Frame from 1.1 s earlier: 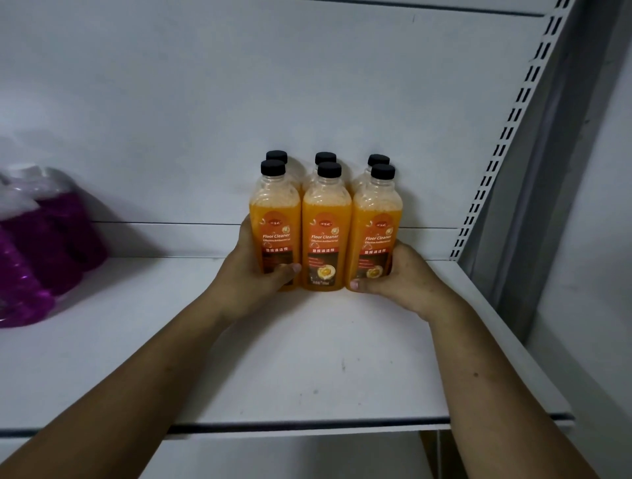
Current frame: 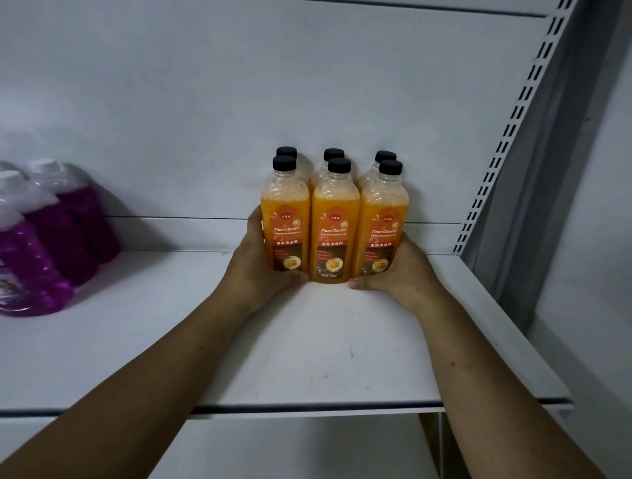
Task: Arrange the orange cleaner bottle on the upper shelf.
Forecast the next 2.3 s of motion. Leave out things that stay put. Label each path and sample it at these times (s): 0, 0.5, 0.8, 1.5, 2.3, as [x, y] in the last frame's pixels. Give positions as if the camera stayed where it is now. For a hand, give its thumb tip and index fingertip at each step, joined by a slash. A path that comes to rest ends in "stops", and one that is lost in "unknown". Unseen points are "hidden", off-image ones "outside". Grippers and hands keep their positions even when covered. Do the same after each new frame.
left hand: [310, 276]/[275, 207] [312, 278]/[283, 211] [313, 279]/[286, 210] [324, 254]/[273, 192] [316, 255]/[279, 201]
right hand: [344, 283]/[372, 231] [344, 284]/[372, 230] [345, 287]/[370, 233] [338, 258]/[372, 222] [343, 260]/[371, 225]

